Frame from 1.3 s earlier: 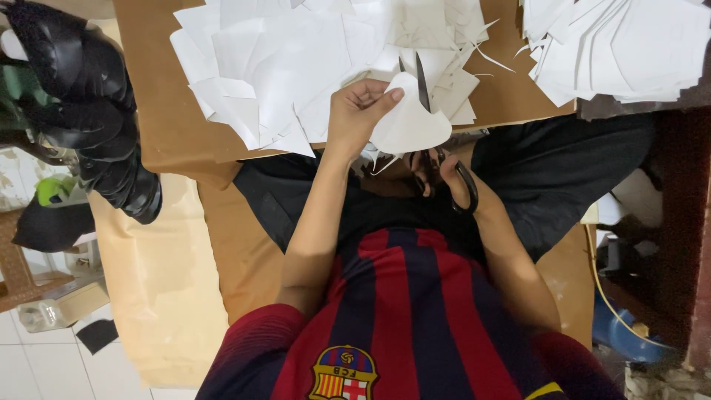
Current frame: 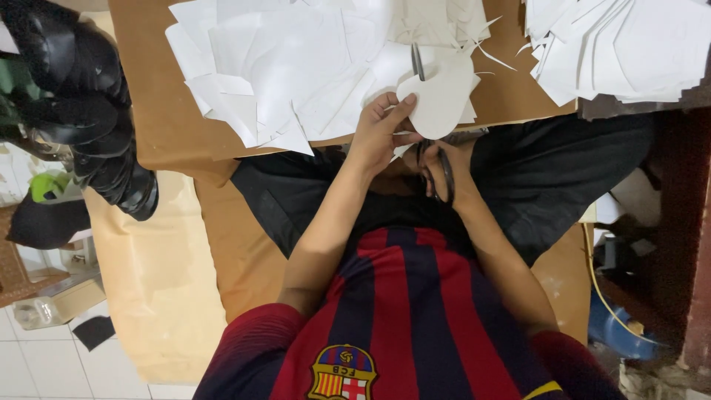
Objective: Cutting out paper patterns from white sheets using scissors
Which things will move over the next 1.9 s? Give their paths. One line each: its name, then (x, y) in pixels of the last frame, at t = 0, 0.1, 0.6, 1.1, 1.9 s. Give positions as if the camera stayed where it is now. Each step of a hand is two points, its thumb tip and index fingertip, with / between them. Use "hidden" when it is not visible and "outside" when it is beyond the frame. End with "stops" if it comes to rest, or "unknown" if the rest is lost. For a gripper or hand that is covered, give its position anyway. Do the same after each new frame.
black-handled scissors: (430, 131) (430, 128) (479, 90) (480, 98) (463, 104)
rounded white paper cutout: (438, 102) (440, 97) (434, 7) hidden hidden
left hand: (411, 98)/(407, 107) (412, 96)/(410, 105) (417, 41)/(414, 22) (401, 78)/(368, 59) (395, 61)/(386, 51)
right hand: (433, 143)/(424, 173) (431, 139)/(424, 166) (461, 105)/(476, 113) (466, 112)/(475, 122) (448, 126)/(457, 130)

